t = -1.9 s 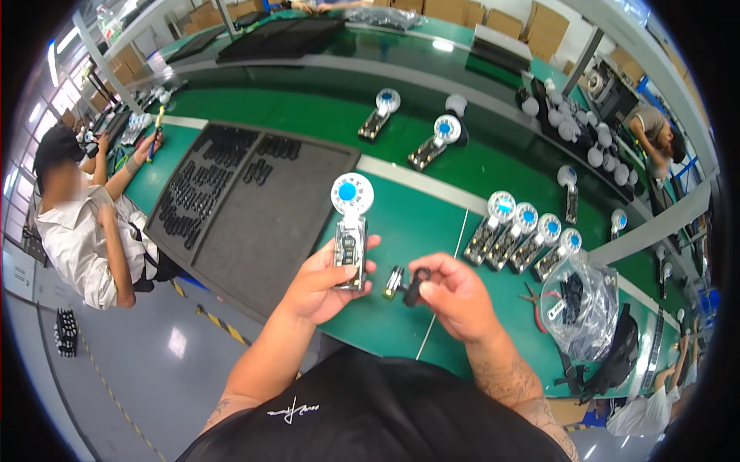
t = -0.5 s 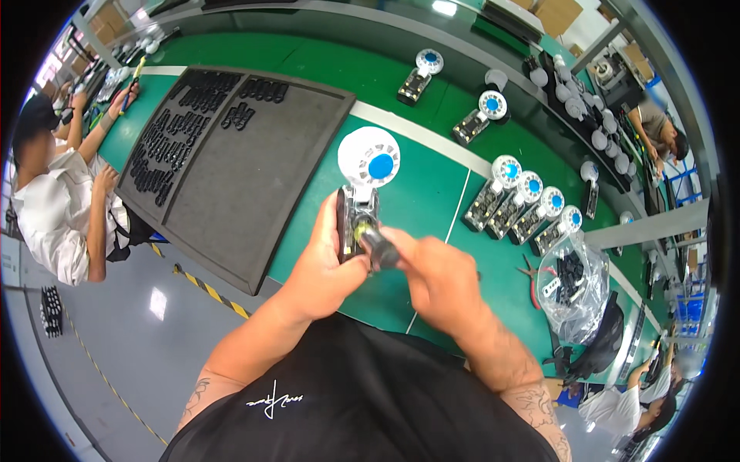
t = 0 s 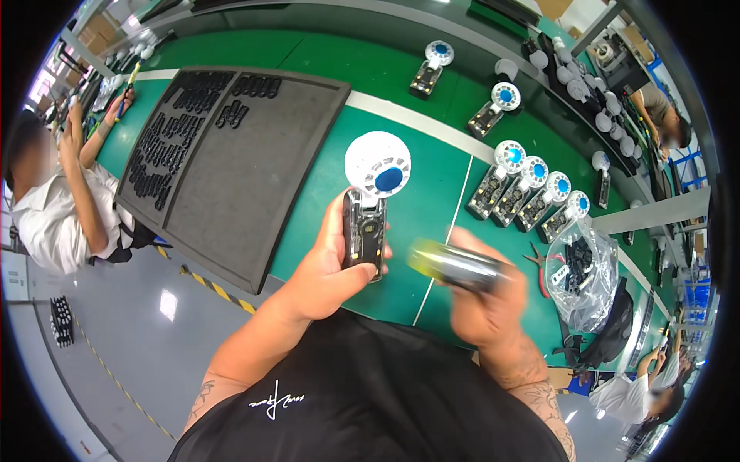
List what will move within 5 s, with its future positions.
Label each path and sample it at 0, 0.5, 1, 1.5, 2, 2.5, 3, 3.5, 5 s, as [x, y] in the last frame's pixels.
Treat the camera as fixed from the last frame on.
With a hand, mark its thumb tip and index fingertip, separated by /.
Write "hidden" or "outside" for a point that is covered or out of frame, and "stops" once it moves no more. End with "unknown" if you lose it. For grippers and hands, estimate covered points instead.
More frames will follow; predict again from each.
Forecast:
handheld fan with white head: [369, 206] [374, 205] [355, 207] [358, 207] [366, 209] [365, 210] [361, 211] [417, 261] [574, 70]
small mallet with black handle: [468, 275] [487, 314] [432, 248] [430, 248] [430, 248] [431, 246] [430, 249] [453, 261] [453, 261]
left hand: [365, 262]/[359, 186] [369, 268]/[363, 186] [357, 252]/[355, 179] [355, 247]/[364, 196] [361, 245]/[372, 196] [362, 245]/[373, 198] [354, 234]/[366, 190] [390, 288]/[405, 246] [362, 266]/[369, 259]
right hand: [436, 272]/[433, 247] [437, 273]/[437, 235] [432, 267]/[425, 238] [427, 254]/[425, 239] [425, 252]/[424, 238] [425, 252]/[424, 239] [423, 253]/[422, 239] [436, 274]/[445, 217] [569, 65]/[566, 74]

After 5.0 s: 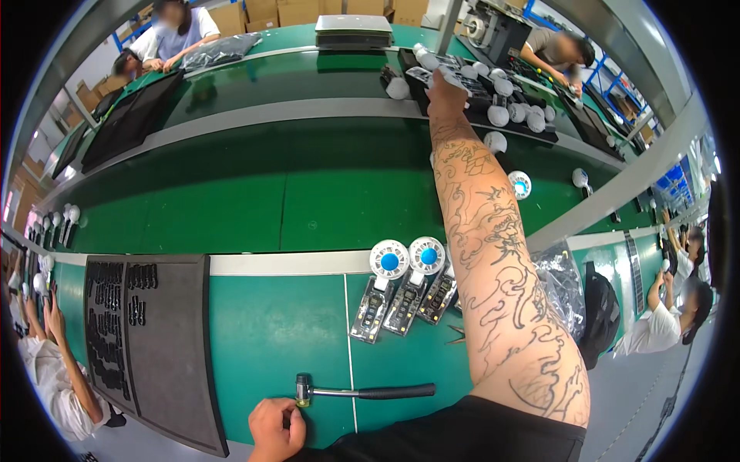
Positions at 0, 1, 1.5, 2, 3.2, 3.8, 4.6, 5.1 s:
small mallet with black handle: [364, 393] [364, 393] [364, 393] [364, 393] [364, 393] [343, 388] [359, 370] [364, 366]
handheld fan with white head: [378, 290] [378, 290] [378, 290] [378, 290] [292, 382] [136, 282] [144, 297] [148, 288]
handheld fan with white head: [518, 188] hidden hidden [529, 180] [506, 291] stops
handheld fan with white head: [497, 148] [518, 162] [516, 161] [564, 231] [564, 231] [564, 231] [564, 231] hidden
left hand: [292, 413]/[293, 408] [297, 410]/[296, 404] [291, 411]/[292, 404] [292, 404]/[293, 397] [293, 412]/[272, 380] [147, 301]/[132, 295] [149, 314]/[136, 302] [153, 309]/[141, 295]
right hand: [436, 77]/[439, 88] [515, 157]/[525, 155] [507, 168]/[510, 167] [515, 189]/[519, 191] [306, 366]/[293, 310] [339, 399]/[329, 389] [355, 372]/[357, 365] [364, 368]/[366, 362]

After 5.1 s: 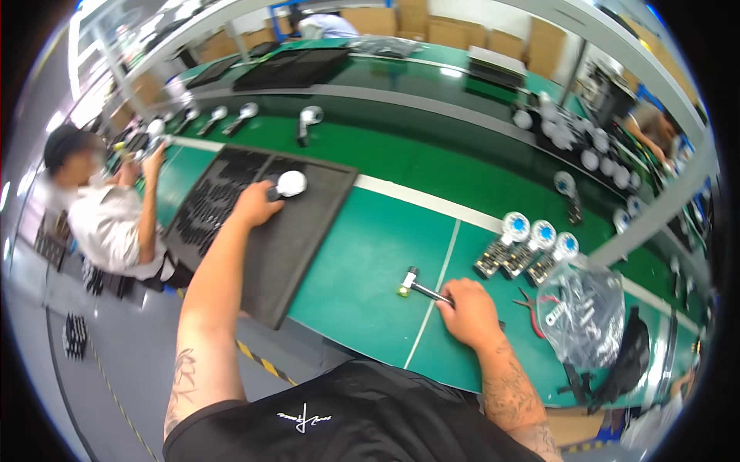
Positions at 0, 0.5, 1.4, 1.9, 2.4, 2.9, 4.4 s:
small mallet with black handle: [444, 299] [447, 292] [456, 280] [458, 290] [458, 290] [458, 290] [460, 284]
handheld fan with white head: [283, 187] [283, 192] [388, 276] [296, 281] [303, 283] [337, 264] [337, 260]
small black plastic cover: hidden hidden hidden [377, 267] [407, 261] [389, 285] [344, 286]
left hand: [275, 207]/[269, 194] [270, 212]/[270, 202] [366, 286]/[371, 266] [298, 292]/[311, 276] [304, 303]/[320, 278] [345, 312]/[347, 270] [349, 311]/[355, 264]
right hand: [442, 304]/[446, 299] [449, 301]/[455, 296] [460, 287]/[464, 278] [383, 277]/[382, 268] [403, 261]/[398, 250] [380, 287]/[382, 268] [463, 302]/[466, 281]

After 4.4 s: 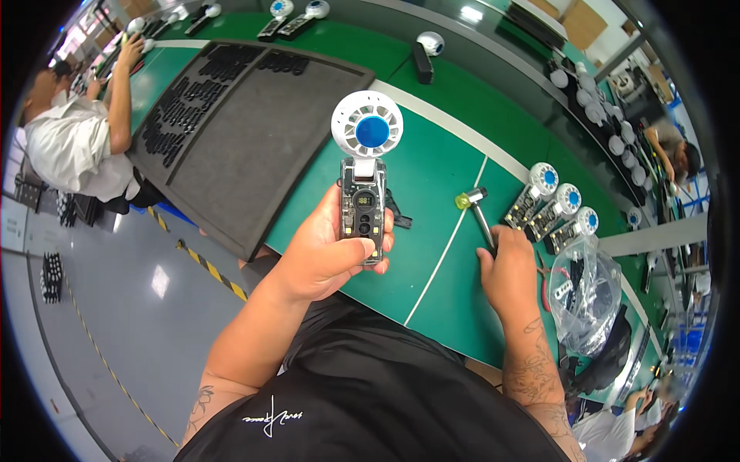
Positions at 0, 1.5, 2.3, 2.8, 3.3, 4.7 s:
small mallet with black handle: [488, 233] [504, 258] [504, 258] [504, 258] [498, 236] [477, 239]
handheld fan with white head: [364, 179] [468, 213] [482, 207] [465, 205] [445, 191] [400, 196]
small black plastic cover: [364, 214] [453, 269] [471, 267] [438, 233] [417, 222] hidden
left hand: [369, 251]/[380, 186] [435, 267]/[443, 201] [449, 274]/[450, 200] [426, 257]/[438, 192] [419, 256]/[437, 203] [391, 231]/[405, 200]
right hand: [487, 254]/[496, 231] [447, 288]/[460, 252] [459, 289]/[474, 253] [434, 253]/[441, 234] [485, 246]/[491, 231] [477, 262]/[463, 230]

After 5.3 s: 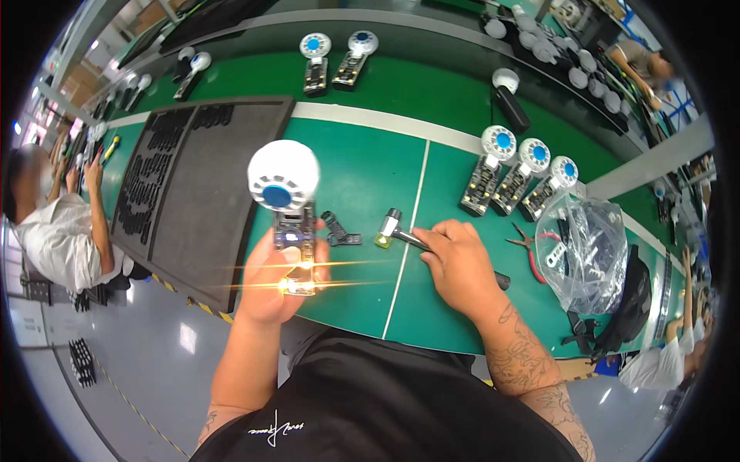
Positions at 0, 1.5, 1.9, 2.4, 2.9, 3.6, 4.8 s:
small mallet with black handle: [425, 245] [409, 242] [405, 244] [405, 240] [418, 250] [439, 266] [402, 245]
handheld fan with white head: [291, 217] [271, 56] [310, 97] stops
handheld fan with white head: [355, 59] [355, 59] [409, 58] [420, 45] [206, 228] [287, 209] [290, 221]
small black plastic cover: [346, 239] [346, 239] [346, 239] [346, 239] [334, 278] [330, 273] [297, 245]
left hand: [294, 256]/[318, 219] [282, 75]/[283, 71] [416, 100]/[412, 84] [374, 79]/[378, 50] [271, 254]/[262, 207] [332, 256]/[320, 210] [319, 267]/[324, 221]
right hand: [431, 256]/[420, 234] [414, 270]/[407, 247] [400, 264]/[390, 233] [390, 256]/[386, 223] [368, 257]/[364, 245] [354, 269]/[356, 259] [412, 239]/[412, 224]

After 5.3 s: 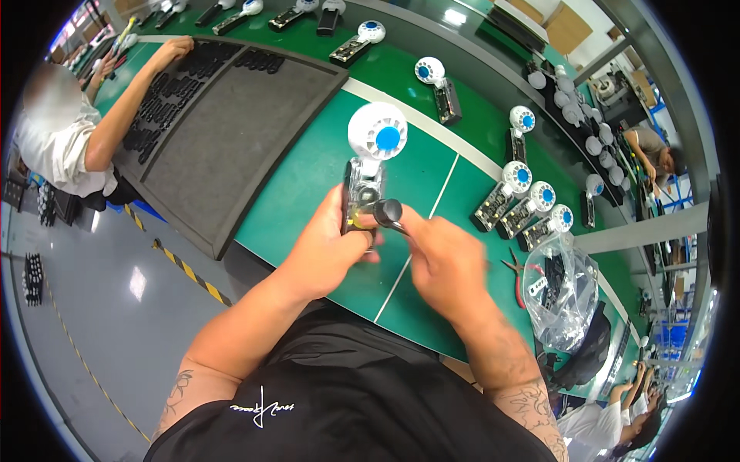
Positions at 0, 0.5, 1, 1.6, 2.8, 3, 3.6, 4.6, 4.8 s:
small mallet with black handle: [402, 228] [478, 265] [428, 226] [414, 224] [433, 233] [441, 233] [434, 229] [437, 245] [437, 245]
handheld fan with white head: [368, 171] [363, 180] [350, 188] [339, 178] [418, 69] [426, 56] [462, 72] stops
handheld fan with white head: [357, 40] [357, 40] [357, 40] [357, 40] [357, 40] [357, 40] [431, 54] [281, 178] [257, 169]
small black plastic cover: [370, 205] [370, 205] [370, 205] [370, 205] [370, 205] [370, 205] [370, 205] [354, 195] [370, 199]
left hand: [365, 239]/[375, 196] [362, 242]/[371, 211] [347, 213]/[359, 201] [338, 212]/[355, 189] [393, 91]/[391, 87] [410, 85]/[395, 61] [398, 84]/[409, 88] [300, 220]/[310, 192] [280, 201]/[289, 173]
right hand: [424, 245]/[422, 233] [428, 241]/[433, 206] [430, 235]/[426, 211] [418, 233]/[414, 212] [410, 237]/[410, 218] [405, 234]/[406, 216] [405, 233]/[411, 216] [357, 208]/[363, 197] [363, 208]/[363, 197]

